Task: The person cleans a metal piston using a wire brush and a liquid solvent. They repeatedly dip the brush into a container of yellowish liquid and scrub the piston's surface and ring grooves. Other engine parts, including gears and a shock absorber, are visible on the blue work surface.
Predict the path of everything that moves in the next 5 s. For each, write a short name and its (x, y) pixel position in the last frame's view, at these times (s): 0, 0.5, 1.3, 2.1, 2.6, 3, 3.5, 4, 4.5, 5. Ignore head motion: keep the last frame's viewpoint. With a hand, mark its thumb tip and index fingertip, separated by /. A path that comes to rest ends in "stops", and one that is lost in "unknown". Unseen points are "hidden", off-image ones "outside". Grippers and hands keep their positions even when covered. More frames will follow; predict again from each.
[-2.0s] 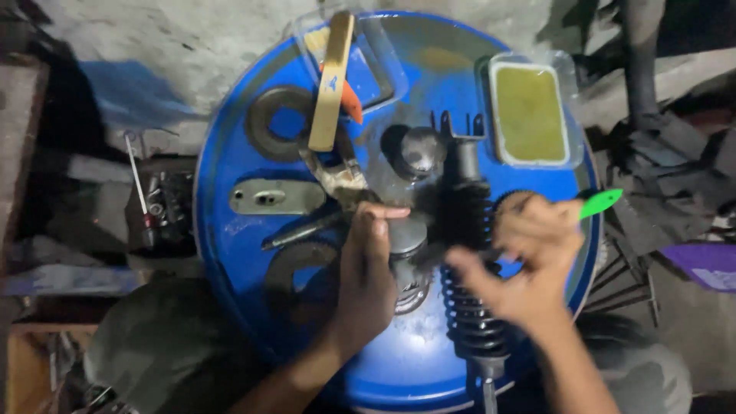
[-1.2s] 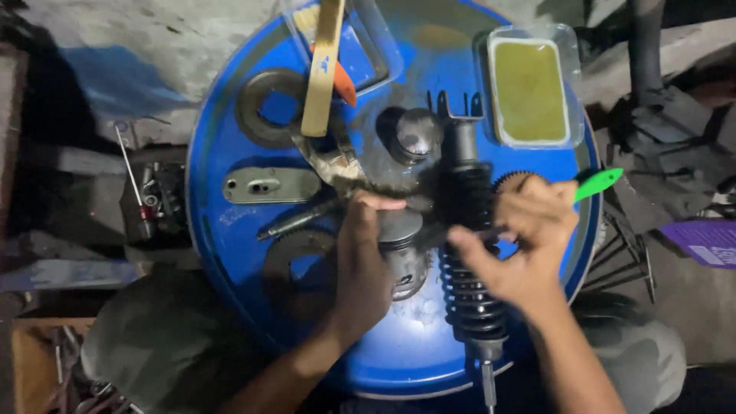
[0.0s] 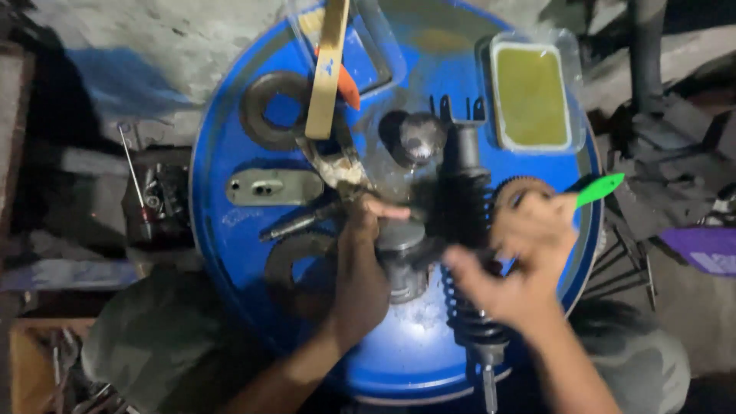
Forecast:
silver metal piston: (403, 258) (398, 254) (399, 259) (419, 237) (439, 209) (419, 221) (412, 213) (395, 211) (405, 213) (405, 226)
small black wire brush: (462, 250) (449, 273) (480, 247) (577, 134) (586, 128) (578, 113) (475, 220) (453, 220) (471, 202) (478, 198)
left hand: (365, 214)/(403, 220) (370, 212)/(402, 218) (369, 206)/(405, 220) (407, 197)/(440, 202) (455, 269)/(445, 168) (407, 204)/(425, 183) (386, 192)/(417, 174) (378, 177)/(404, 179) (380, 187)/(397, 175) (372, 196)/(391, 192)
right hand: (447, 254)/(505, 273) (428, 271)/(488, 287) (462, 248)/(503, 263) (570, 130)/(596, 145) (574, 124)/(596, 145) (577, 110)/(606, 124) (446, 226)/(507, 237) (428, 226)/(463, 224) (446, 200)/(488, 218) (451, 202)/(520, 224)

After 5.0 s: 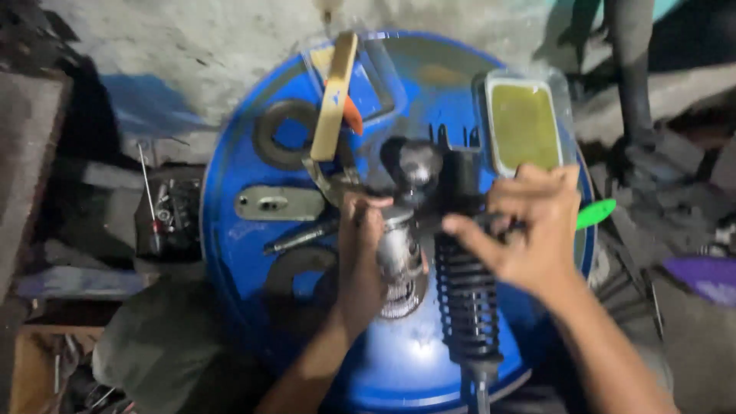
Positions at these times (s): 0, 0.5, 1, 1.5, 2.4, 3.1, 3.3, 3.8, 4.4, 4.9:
silver metal piston: (399, 243) (404, 247) (407, 252) (414, 265) (415, 270) (420, 275) (422, 277) (420, 277) (423, 275) (437, 268)
small black wire brush: (466, 219) (469, 228) (475, 231) (487, 239) (471, 259) (483, 250) (494, 247) (496, 249) (475, 277) (484, 279)
left hand: (369, 214)/(387, 211) (380, 219)/(407, 213) (391, 227)/(410, 214) (396, 228)/(414, 222) (400, 239)/(427, 228) (403, 245)/(420, 239) (408, 249)/(421, 244) (404, 250)/(418, 245) (402, 254)/(421, 244) (424, 248)/(436, 235)
right hand: (441, 221)/(505, 243) (439, 225)/(504, 247) (452, 225)/(516, 248) (503, 212)/(511, 242) (484, 235)/(483, 256) (507, 235)/(508, 251) (516, 228)/(519, 247) (523, 230)/(524, 251) (497, 249)/(501, 267) (514, 256)/(522, 275)

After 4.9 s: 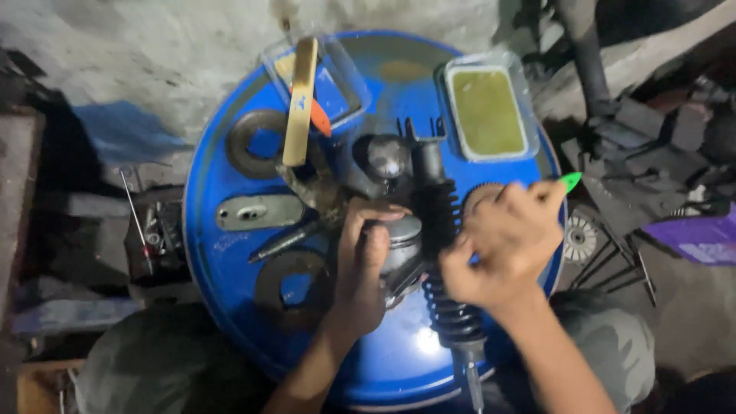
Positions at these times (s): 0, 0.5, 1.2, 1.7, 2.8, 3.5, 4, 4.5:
silver metal piston: (399, 253) (395, 254) (392, 252) (388, 255) (400, 222) (375, 227) (394, 234) (364, 192)
small black wire brush: (444, 258) (444, 261) (437, 254) (430, 249) (485, 206) (522, 132) (520, 109) (513, 119)
left hand: (381, 235)/(398, 223) (369, 231)/(393, 217) (365, 231)/(390, 212) (364, 232)/(388, 223) (401, 179)/(406, 176) (416, 253)/(375, 198) (385, 223)/(390, 192) (392, 237)/(372, 168)
right hand: (468, 232)/(478, 250) (463, 229)/(481, 261) (449, 228)/(469, 252) (450, 217)/(482, 245) (525, 170)/(530, 208) (520, 130)/(529, 141) (519, 113)/(528, 106) (512, 125)/(518, 114)

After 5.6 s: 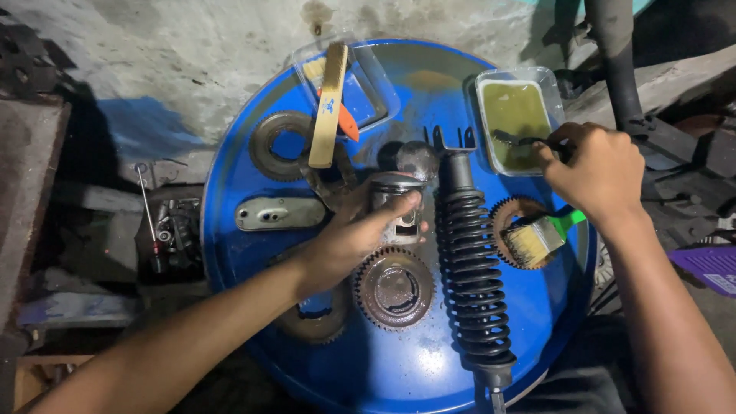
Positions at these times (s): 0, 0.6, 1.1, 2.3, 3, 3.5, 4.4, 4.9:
silver metal piston: (396, 212) (394, 213) (399, 223) (399, 242) (397, 228) (405, 194) (409, 249) (418, 254)
small black wire brush: (542, 143) (558, 136) (471, 198) (448, 236) (431, 233) (476, 181) (449, 233) (456, 235)
left hand: (414, 197)/(423, 183) (419, 232)/(413, 194) (401, 189)/(417, 185) (404, 193)/(420, 218) (395, 177)/(417, 210) (432, 239)/(427, 177) (434, 221)/(427, 230) (436, 228)/(457, 234)
right hand: (541, 150)/(552, 142) (559, 142)/(563, 134) (453, 195)/(499, 214) (419, 243)/(468, 246) (405, 238)/(446, 239) (465, 177)/(479, 200) (474, 202)/(487, 224) (481, 197)/(500, 221)

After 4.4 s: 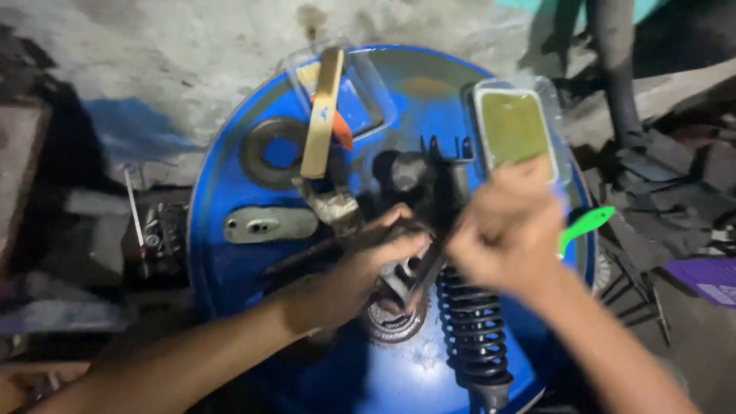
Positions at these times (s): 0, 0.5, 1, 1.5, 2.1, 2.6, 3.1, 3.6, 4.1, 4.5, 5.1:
silver metal piston: (403, 267) (412, 274) (405, 265) (403, 263) (405, 268) (401, 261) (402, 274) (405, 284) (403, 286) (406, 283) (404, 294)
small black wire brush: (445, 250) (453, 253) (452, 245) (446, 243) (446, 261) (441, 256) (442, 272) (454, 273) (443, 292) (471, 247) (442, 284)
left hand: (429, 238)/(421, 245) (431, 247)/(453, 251) (418, 240)/(427, 248) (415, 235)/(422, 237) (420, 242)/(427, 239) (415, 234)/(420, 241) (410, 243)/(426, 252) (420, 259)/(425, 258) (418, 257)/(422, 265) (415, 257)/(428, 252) (423, 266)/(422, 270)
right hand: (471, 217)/(484, 240) (479, 214)/(499, 238) (487, 204)/(511, 232) (494, 195)/(518, 226) (479, 225)/(494, 259) (469, 224)/(493, 261) (469, 247)/(492, 284) (486, 228)/(519, 264) (456, 259)/(496, 291) (498, 205)/(520, 248) (458, 250)/(496, 290)

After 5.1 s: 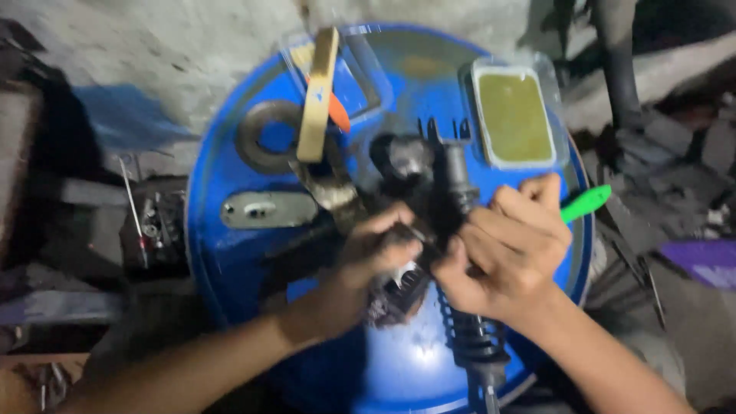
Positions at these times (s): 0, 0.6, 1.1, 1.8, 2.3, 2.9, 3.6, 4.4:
silver metal piston: (399, 274) (395, 236) (388, 239) (387, 219) (400, 253) (409, 294) (389, 285) (385, 279)
small black wire brush: (437, 262) (430, 247) (464, 220) (485, 203) (478, 227) (478, 270) (434, 316) (418, 292)
left hand: (418, 245)/(417, 252) (400, 215)/(415, 208) (422, 238)/(417, 220) (407, 250)/(409, 211) (425, 264)/(421, 251) (427, 319)/(410, 265) (406, 296)/(395, 254) (399, 292)/(391, 259)
right hand: (453, 228)/(490, 269) (434, 224)/(465, 252) (478, 213)/(475, 224) (508, 205)/(490, 194) (501, 250)/(485, 216) (492, 287)/(483, 256) (447, 346)/(436, 305) (427, 312)/(418, 287)

